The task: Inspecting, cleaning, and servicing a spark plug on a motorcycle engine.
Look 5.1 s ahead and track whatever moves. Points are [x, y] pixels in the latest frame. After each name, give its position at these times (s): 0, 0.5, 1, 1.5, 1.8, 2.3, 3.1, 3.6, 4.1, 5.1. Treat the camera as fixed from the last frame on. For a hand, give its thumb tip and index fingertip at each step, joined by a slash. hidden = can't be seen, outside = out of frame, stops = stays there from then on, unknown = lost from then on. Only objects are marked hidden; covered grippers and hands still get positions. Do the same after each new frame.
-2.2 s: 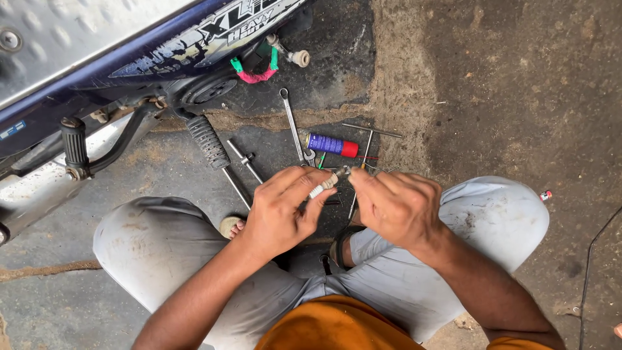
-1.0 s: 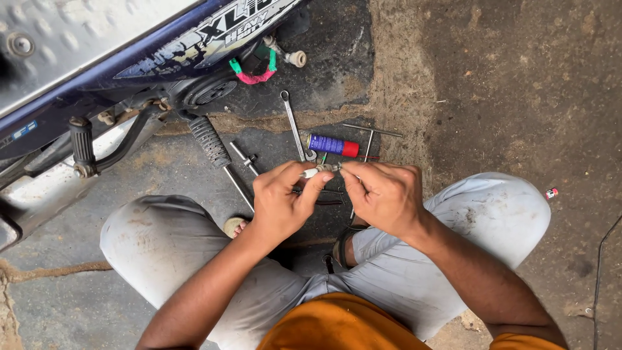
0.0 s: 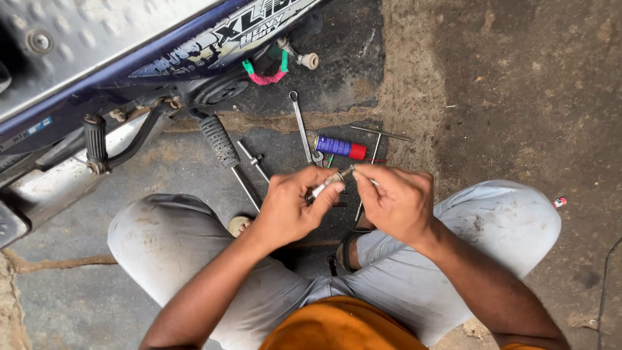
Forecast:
spark plug with white insulator: [331, 180] [331, 182] [333, 183] [331, 186] [329, 184] [332, 186] [372, 142] [388, 181] [375, 188] [377, 197]
thin steel cable with frayed end: [367, 179] hidden hidden hidden hidden [357, 168] [361, 181] [336, 192] [327, 200] [323, 204]
left hand: [335, 188]/[332, 176] [334, 182]/[335, 178] [331, 184]/[336, 182] [339, 195]/[324, 183] [336, 189]/[330, 176] [342, 194]/[329, 178] [353, 195]/[353, 193] [338, 199]/[337, 195] [342, 197]/[339, 191] [344, 207]/[341, 208]
right hand: [356, 177]/[358, 169] [355, 178]/[358, 172] [354, 181]/[358, 177] [356, 181]/[359, 174] [354, 179]/[358, 174] [359, 180]/[358, 176] [383, 155]/[379, 111] [382, 192]/[376, 182] [375, 195]/[373, 180] [383, 196]/[381, 197]

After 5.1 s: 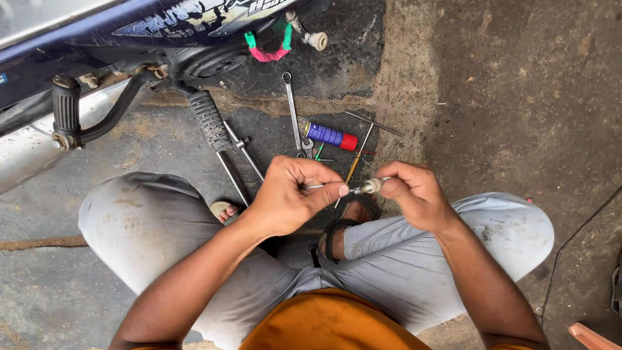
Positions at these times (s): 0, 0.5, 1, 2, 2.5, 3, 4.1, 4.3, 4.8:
spark plug with white insulator: [373, 185] [376, 181] [381, 178] [388, 183] [385, 183] [382, 184] [400, 181] [396, 186] [392, 197]
thin steel cable with frayed end: [323, 187] [321, 184] [324, 181] [347, 194] [326, 193] [326, 191] [345, 193] [346, 197] [355, 198]
left hand: [345, 191]/[341, 192] [343, 186]/[340, 188] [344, 182]/[341, 185] [349, 197]/[348, 193] [345, 194]/[345, 192] [346, 193]/[344, 194] [349, 198]/[348, 193] [347, 202]/[346, 198] [346, 209]/[346, 199]
right hand: [380, 183]/[376, 185] [389, 176]/[385, 175] [392, 182]/[390, 167] [399, 178]/[400, 171] [394, 184]/[397, 174] [391, 182]/[392, 175] [413, 186]/[408, 171] [408, 193]/[406, 178] [404, 193]/[404, 193]

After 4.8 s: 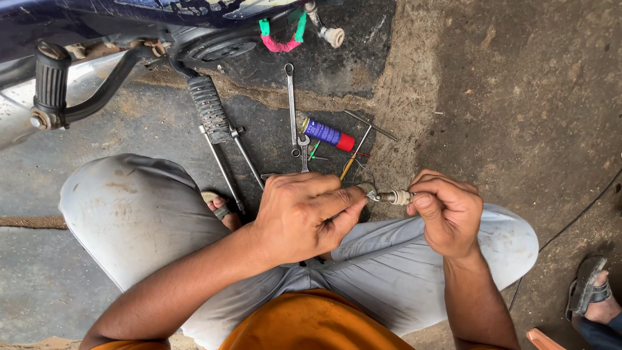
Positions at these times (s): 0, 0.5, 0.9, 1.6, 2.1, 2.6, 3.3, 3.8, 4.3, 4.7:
spark plug with white insulator: [399, 197] [399, 203] [393, 203] [396, 198] [394, 201] [391, 203] [389, 201] [386, 205] [382, 199] [381, 192]
thin steel cable with frayed end: [369, 195] [373, 205] [372, 212] [367, 202] [365, 204] [361, 209] [363, 215] [342, 205] [342, 197] [340, 191]
left hand: [359, 206]/[360, 196] [359, 215]/[365, 204] [361, 221]/[362, 213] [355, 214]/[358, 209] [354, 216]/[355, 209] [354, 215]/[354, 211] [355, 219]/[359, 213] [354, 211]/[358, 211] [356, 202]/[358, 202] [355, 195]/[358, 194]
right hand: [414, 194]/[410, 195] [416, 188]/[412, 210] [402, 199]/[396, 196] [403, 203]/[412, 193] [400, 203]/[406, 190] [398, 205]/[404, 190] [398, 201]/[396, 193] [405, 205]/[399, 207] [394, 191]/[385, 206] [396, 190]/[380, 199]

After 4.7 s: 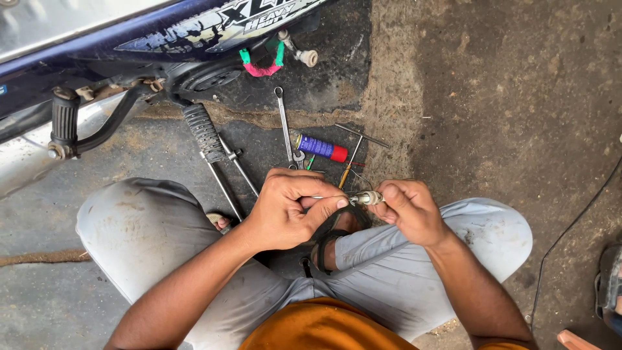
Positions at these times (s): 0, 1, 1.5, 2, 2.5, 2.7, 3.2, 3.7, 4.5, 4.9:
spark plug with white insulator: [370, 197] [373, 187] [390, 150] [396, 219] [363, 192] [354, 194] [358, 201] [352, 179] stops
thin steel cable with frayed end: [327, 197] [321, 189] [329, 201] hidden hidden hidden hidden [440, 161] [372, 172] [374, 169]
left hand: [341, 200]/[344, 199] [338, 190]/[337, 190] [342, 204]/[343, 203] [321, 174]/[330, 173] [356, 199]/[359, 181] [353, 196]/[357, 183] [355, 190]/[373, 197] [362, 191]/[361, 187] [347, 193]/[346, 181] [349, 194]/[346, 183]
right hand: [383, 194]/[370, 204] [389, 188]/[376, 183] [401, 161]/[404, 153] [403, 224]/[402, 210] [369, 214]/[368, 204] [359, 216]/[358, 207] [376, 203]/[340, 193] [435, 171]/[413, 175] [387, 180]/[379, 181] [378, 173]/[383, 166]

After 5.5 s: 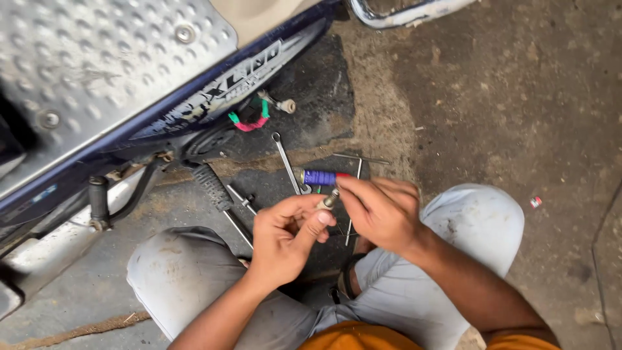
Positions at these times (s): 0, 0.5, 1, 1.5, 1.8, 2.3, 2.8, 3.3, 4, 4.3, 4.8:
spark plug with white insulator: [327, 203] [330, 215] [326, 213] [325, 211] [322, 211] [324, 208] [323, 200] [344, 195] [340, 201] [342, 200] [353, 198]
thin steel cable with frayed end: [355, 204] [352, 207] [374, 215] [347, 204] [346, 203] [346, 207] [347, 202] [363, 202] [368, 203] [370, 204] [373, 205]
left hand: [329, 220]/[332, 205] [327, 217]/[332, 207] [325, 219]/[327, 202] [329, 215]/[327, 201] [329, 217]/[326, 201] [331, 217]/[326, 201] [335, 202]/[332, 194] [350, 200]/[345, 190] [351, 188]/[333, 202] [357, 193]/[335, 206] [364, 205]/[359, 188]
right hand: [343, 188]/[345, 179] [357, 206]/[361, 198] [351, 213]/[355, 210] [350, 210]/[353, 201] [353, 211]/[353, 202] [349, 211]/[352, 205] [353, 211]/[355, 202] [373, 210]/[369, 203] [371, 212]/[368, 206] [373, 211]/[370, 205] [377, 208]/[377, 202]

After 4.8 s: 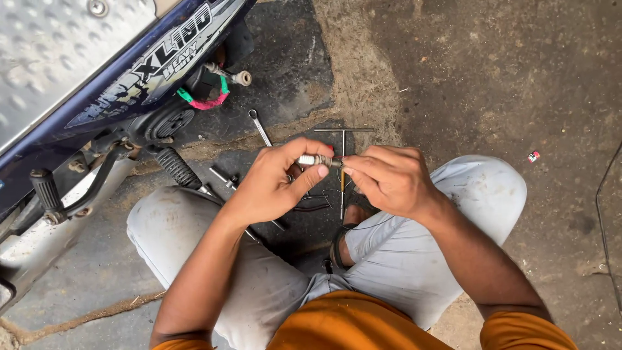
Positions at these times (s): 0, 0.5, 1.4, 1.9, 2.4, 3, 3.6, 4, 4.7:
spark plug with white insulator: [320, 160] [321, 170] [318, 177] [320, 176] [319, 173] [325, 175] [322, 173] [322, 172] [327, 168]
thin steel cable with frayed end: [345, 166] [351, 171] [346, 178] [346, 179] [346, 176] [353, 174] [351, 175] [350, 174] [353, 171]
left hand: [329, 166]/[327, 150] [330, 171]/[326, 171] [332, 185]/[328, 178] [337, 182]/[328, 175] [331, 175]/[323, 180] [329, 180]/[320, 176] [334, 178]/[328, 171] [330, 171]/[326, 172] [335, 177]/[335, 163]
right hand: [349, 169]/[349, 163] [353, 178]/[352, 172] [351, 186]/[350, 180] [350, 187]/[349, 180] [350, 183]/[348, 176] [357, 181]/[356, 175] [354, 183]/[354, 176] [354, 182]/[353, 176] [356, 176]/[355, 171]

